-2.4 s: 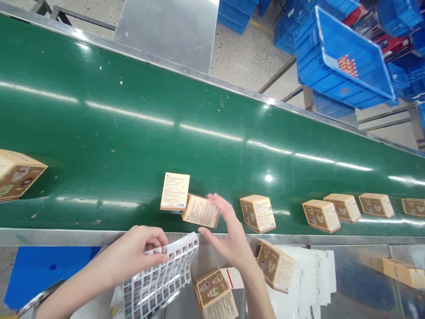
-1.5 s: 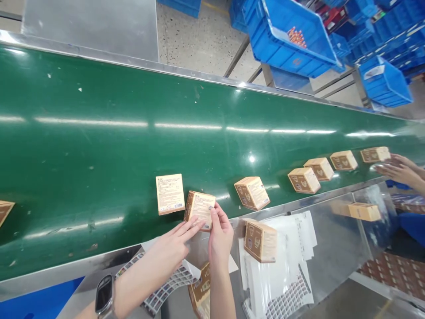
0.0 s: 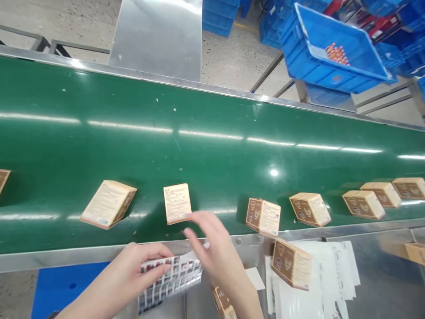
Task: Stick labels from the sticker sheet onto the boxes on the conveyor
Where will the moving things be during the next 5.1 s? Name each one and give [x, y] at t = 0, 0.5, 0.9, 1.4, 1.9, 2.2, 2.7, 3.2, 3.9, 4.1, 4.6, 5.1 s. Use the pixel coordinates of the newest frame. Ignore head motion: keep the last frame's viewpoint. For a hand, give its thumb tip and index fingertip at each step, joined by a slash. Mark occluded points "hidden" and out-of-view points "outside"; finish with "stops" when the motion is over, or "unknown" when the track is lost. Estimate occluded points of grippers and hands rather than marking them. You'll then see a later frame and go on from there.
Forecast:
sticker sheet: [171, 277] [163, 270] [194, 269] [193, 275] [209, 267] [198, 261] [181, 265] [184, 278] [187, 269] [187, 268] [208, 260] [181, 251]
left hand: [171, 265]/[174, 275] [171, 256]/[177, 263] [189, 253]/[187, 265] [199, 248]/[200, 260] [212, 246]/[215, 256] [199, 254]/[200, 261] [180, 255]/[179, 266] [184, 258]/[177, 265] [195, 247]/[193, 254] [201, 244]/[199, 248] [216, 242]/[216, 247] [183, 237]/[179, 249]
right hand: [189, 228]/[182, 220] [184, 254]/[177, 260] [215, 198]/[215, 202] [222, 198]/[221, 202] [246, 194]/[249, 190] [207, 246]/[201, 236] [196, 249]/[190, 257] [199, 253]/[194, 259] [234, 202]/[228, 201] [234, 199]/[229, 201] [255, 198]/[267, 199] [197, 236]/[191, 235]

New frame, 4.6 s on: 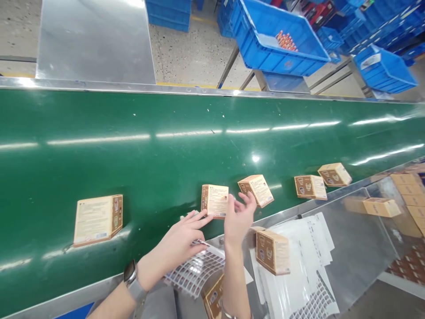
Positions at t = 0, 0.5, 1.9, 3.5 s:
sticker sheet: [196, 270] [160, 275] [151, 281] outside
left hand: [202, 248]/[203, 254] [159, 259]/[160, 272] [167, 242]/[167, 259] [226, 313]/[218, 303]
right hand: [233, 196]/[245, 193] [174, 255]/[168, 254] [182, 197]/[187, 195] [284, 304]/[267, 291]

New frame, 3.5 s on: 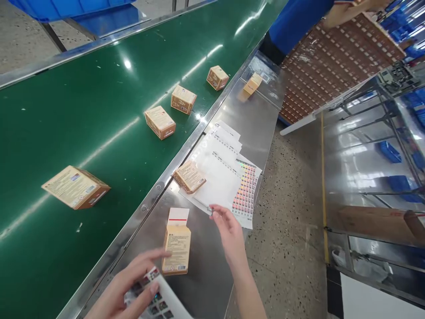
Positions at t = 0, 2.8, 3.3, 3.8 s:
sticker sheet: [156, 300] outside outside outside
tan and brown box with open flap: [177, 248] [195, 263] [197, 262] [196, 234]
left hand: [162, 265]/[168, 260] [178, 315]/outside unknown
right hand: [214, 210]/[211, 210] [196, 292]/[211, 266] [183, 279]/[201, 258] [198, 238]/[194, 232]

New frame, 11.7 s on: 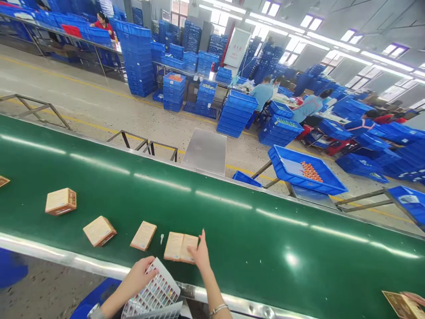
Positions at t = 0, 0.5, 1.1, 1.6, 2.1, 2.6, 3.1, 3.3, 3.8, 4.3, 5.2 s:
sticker sheet: [153, 292] [153, 308] [154, 281] [153, 286] [174, 282] [178, 286] [174, 282] [174, 279] [174, 292] [179, 275] [184, 277]
tan and brown box: [189, 248] [302, 272] stops
left hand: [162, 268]/[157, 274] [167, 282]/[159, 291] [171, 284]/[172, 296] [179, 285]/[181, 299] [191, 283]/[193, 292] [176, 259]/[180, 241] [190, 269]/[186, 284] [191, 270]/[186, 287] [185, 275]/[181, 288] [208, 286]/[205, 291] [217, 288]/[218, 284]
right hand: [193, 236]/[198, 232] [196, 265]/[194, 272] [199, 252]/[196, 255] [202, 252]/[201, 258] [223, 250]/[223, 257] [194, 278]/[195, 274] [197, 277]/[194, 278] [198, 276]/[193, 282] [198, 287]/[193, 287] [230, 254]/[227, 258] [240, 255]/[236, 258]

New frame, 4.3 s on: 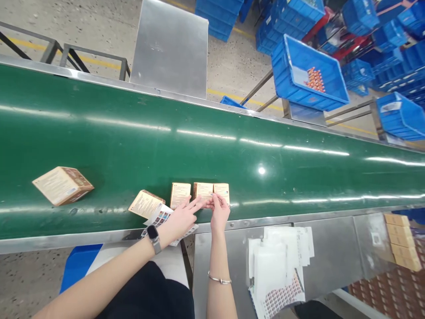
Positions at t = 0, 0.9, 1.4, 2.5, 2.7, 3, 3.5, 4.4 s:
sticker sheet: [163, 222] [169, 220] [189, 221] [175, 251] [178, 253] [179, 261] [175, 251] [213, 209]
left hand: [194, 222]/[191, 226] [203, 219]/[204, 216] [209, 216]/[206, 217] [196, 238]/[187, 243] [200, 238]/[190, 244] [206, 241]/[193, 245] [200, 231]/[188, 236] [234, 212]/[236, 210]
right hand: [215, 191]/[212, 194] [224, 189]/[220, 193] [230, 192]/[225, 187] [200, 241]/[195, 240] [204, 241]/[199, 240] [207, 240]/[200, 240] [214, 244]/[210, 245] [251, 180]/[247, 182]

